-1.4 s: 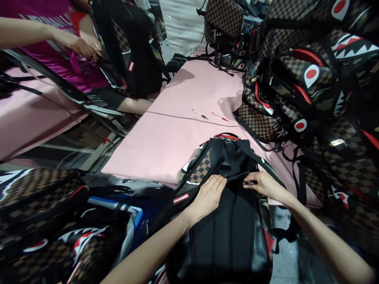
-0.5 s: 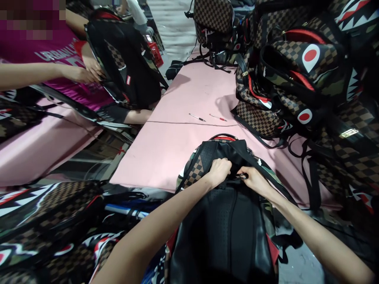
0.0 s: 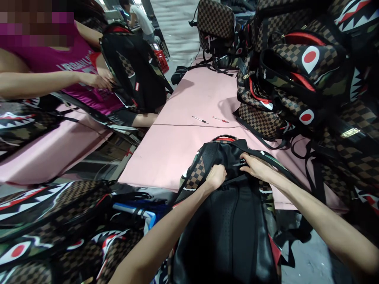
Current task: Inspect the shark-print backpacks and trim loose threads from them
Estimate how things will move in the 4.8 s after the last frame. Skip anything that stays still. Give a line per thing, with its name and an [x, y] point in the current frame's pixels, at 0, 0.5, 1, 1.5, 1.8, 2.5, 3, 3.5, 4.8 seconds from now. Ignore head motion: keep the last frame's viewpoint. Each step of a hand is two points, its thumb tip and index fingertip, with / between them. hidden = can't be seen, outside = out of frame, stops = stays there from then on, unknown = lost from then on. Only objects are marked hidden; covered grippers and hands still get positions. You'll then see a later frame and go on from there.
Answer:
shark-print backpack with black padded back: [226, 215] [226, 216] [226, 215] [224, 214] [223, 211] [217, 210] [222, 208] [221, 210] [219, 209]
small black thread snips: [242, 163] [230, 168] [245, 174] [231, 182] [233, 186] outside [239, 226] [207, 196] [263, 237]
left hand: [224, 174]/[226, 177] [224, 173]/[226, 177] [224, 214]/[218, 212] [178, 151]/[187, 150] [183, 171]/[186, 172] [160, 243]/[167, 232] [190, 198]/[194, 191] [187, 198]/[190, 197] [129, 257]/[117, 267]
right hand: [242, 168]/[239, 159] [232, 170]/[230, 169] [240, 174]/[239, 164] [241, 180]/[224, 169] [241, 188]/[227, 176] [298, 275]/[291, 263] [228, 222]/[227, 221] [203, 203]/[206, 189] [253, 234]/[254, 224]

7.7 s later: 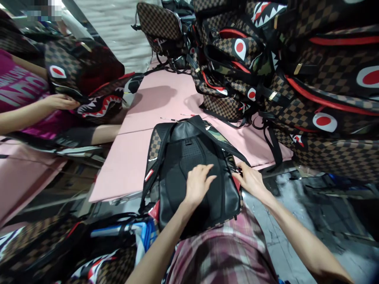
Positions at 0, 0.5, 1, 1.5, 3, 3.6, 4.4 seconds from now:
shark-print backpack with black padded back: [194, 174] [194, 174] [195, 174] [194, 171] [198, 173] [199, 171] [202, 170]
small black thread snips: [237, 170] [232, 175] [231, 176] [261, 185] [252, 200] [254, 203] [264, 199]
left hand: [212, 177]/[211, 170] [221, 173]/[222, 175] [221, 172]/[222, 175] [181, 238]/[185, 215] [245, 194]/[245, 195] [250, 197]/[247, 197] [174, 236]/[171, 218]
right hand: [234, 174]/[235, 165] [233, 176]/[232, 175] [231, 177]/[231, 177] [254, 191]/[258, 181] [255, 204]/[254, 201] [255, 205]/[253, 202] [259, 204]/[259, 197]

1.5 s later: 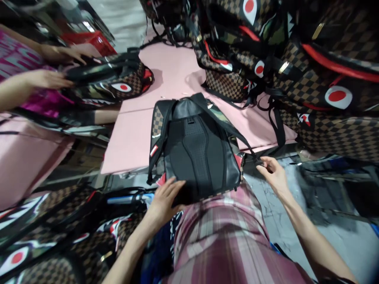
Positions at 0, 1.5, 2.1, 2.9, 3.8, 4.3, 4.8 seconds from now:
shark-print backpack with black padded back: [197, 148] [202, 150] [203, 148] [205, 148] [199, 140] [200, 144] [202, 143]
small black thread snips: [262, 163] [252, 177] [254, 179] [263, 177] [209, 182] [230, 187] [213, 189]
left hand: [185, 205]/[189, 187] [246, 171]/[246, 172] [251, 174]/[247, 174] [179, 204]/[176, 189] [200, 191]/[198, 176] [204, 190]/[202, 183] [198, 185]/[200, 189]
right hand: [255, 168]/[259, 160] [255, 180]/[253, 178] [255, 181]/[253, 179] [259, 180]/[259, 175] [213, 181]/[209, 182] [225, 191]/[229, 181] [215, 191]/[217, 189]

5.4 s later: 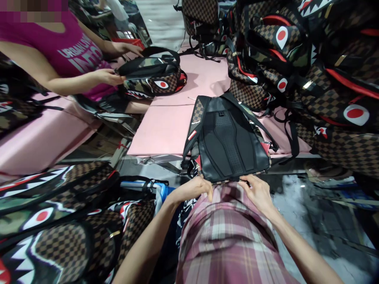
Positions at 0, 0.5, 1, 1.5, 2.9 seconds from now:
small black thread snips: [244, 182] [243, 181] [234, 184] [229, 185] [274, 152]
left hand: [217, 184]/[216, 195] [220, 179]/[220, 182] [216, 179]/[218, 184] [216, 179]/[218, 183] [201, 165]/[195, 169]
right hand: [240, 181]/[239, 180] [241, 181]/[240, 180] [234, 186]/[234, 185] [231, 184]/[231, 185] [264, 154]/[267, 151]

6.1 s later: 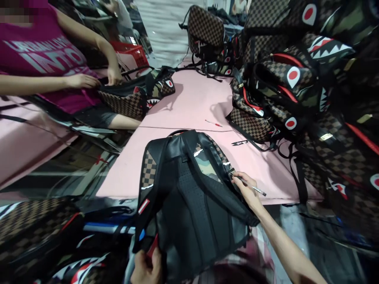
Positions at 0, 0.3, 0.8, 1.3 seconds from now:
thin pen with black grip: [255, 188] [242, 168] [238, 168] [235, 169]
left hand: [158, 250]/[151, 260] [159, 251]/[154, 258] [159, 251]/[153, 256] [160, 249]/[154, 253]
right hand: [234, 178]/[232, 177] [231, 167]/[232, 172] stops

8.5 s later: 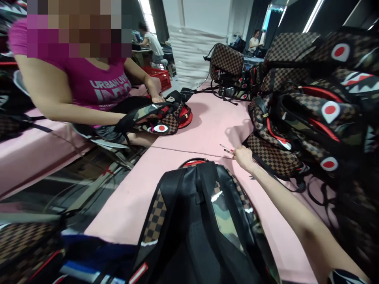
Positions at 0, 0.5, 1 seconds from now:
small black thread snips: hidden [254, 177] [297, 214]
thin pen with black grip: [230, 153] [223, 150] [223, 150]
right hand: [233, 157]/[235, 157] [254, 180]/[251, 172] [295, 201]/[287, 202]

